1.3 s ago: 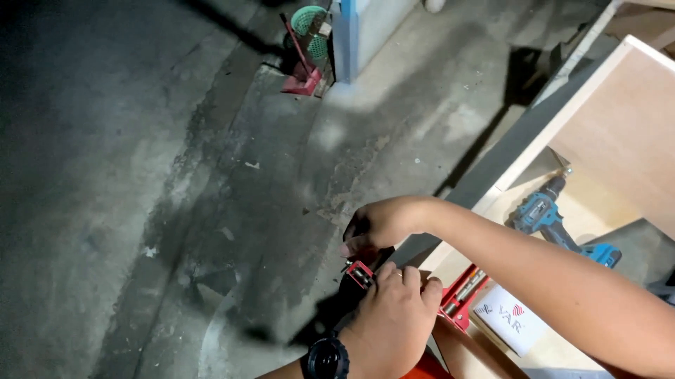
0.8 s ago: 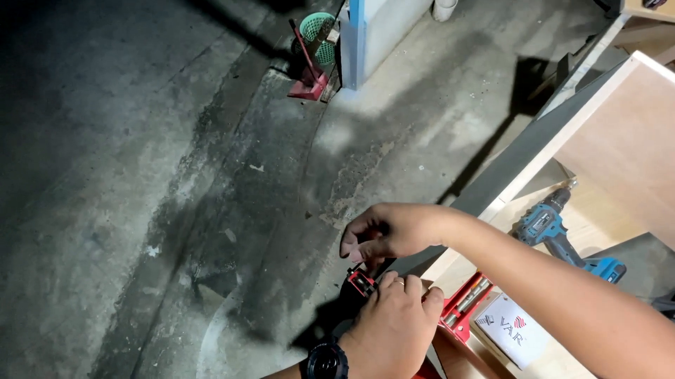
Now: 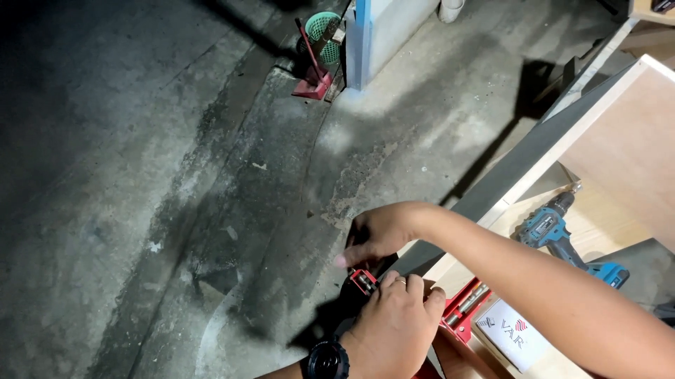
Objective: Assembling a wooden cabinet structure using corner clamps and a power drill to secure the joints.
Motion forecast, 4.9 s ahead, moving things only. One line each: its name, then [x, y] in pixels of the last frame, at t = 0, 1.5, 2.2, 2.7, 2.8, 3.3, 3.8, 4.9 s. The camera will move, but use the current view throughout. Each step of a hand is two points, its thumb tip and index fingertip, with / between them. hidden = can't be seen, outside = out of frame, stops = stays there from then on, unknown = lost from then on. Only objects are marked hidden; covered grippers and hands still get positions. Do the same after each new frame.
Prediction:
red corner clamp: [457, 311] [457, 310] [455, 309] [451, 314] [451, 315] [455, 310] [455, 310] [476, 296]
left hand: [418, 309]/[430, 296] [417, 310]/[431, 295] [420, 310]/[430, 293] [409, 325]/[429, 303] [413, 321]/[431, 300] [408, 318]/[432, 296] [417, 311]/[433, 294] [417, 314]/[423, 294]
right hand: [335, 265]/[367, 267] [346, 269]/[369, 274] [343, 281]/[360, 271] [346, 271]/[356, 277] [346, 277]/[337, 283] [343, 261]/[341, 280] [358, 268]/[349, 270] [361, 268]/[370, 236]

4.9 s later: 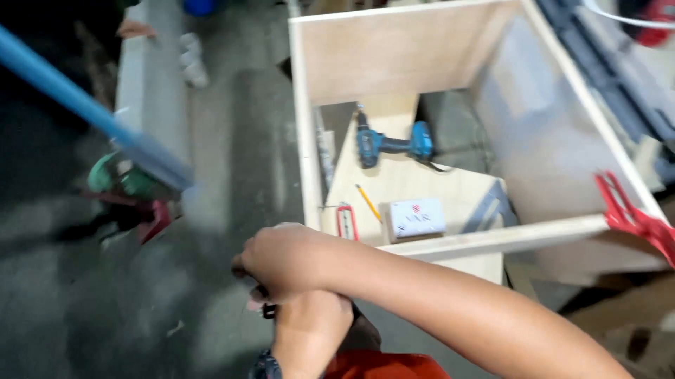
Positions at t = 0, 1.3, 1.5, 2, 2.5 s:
red corner clamp: [348, 230] [329, 290] [333, 280] [327, 287] [325, 287]
left hand: [336, 283]/[329, 267] [314, 303]/[327, 270] [314, 300]/[334, 280] [311, 303]/[332, 282] [307, 294]/[327, 270]
right hand: [254, 305]/[245, 277] outside/[336, 374] outside/[326, 366] [311, 358]/[324, 327] [300, 342]/[320, 317]

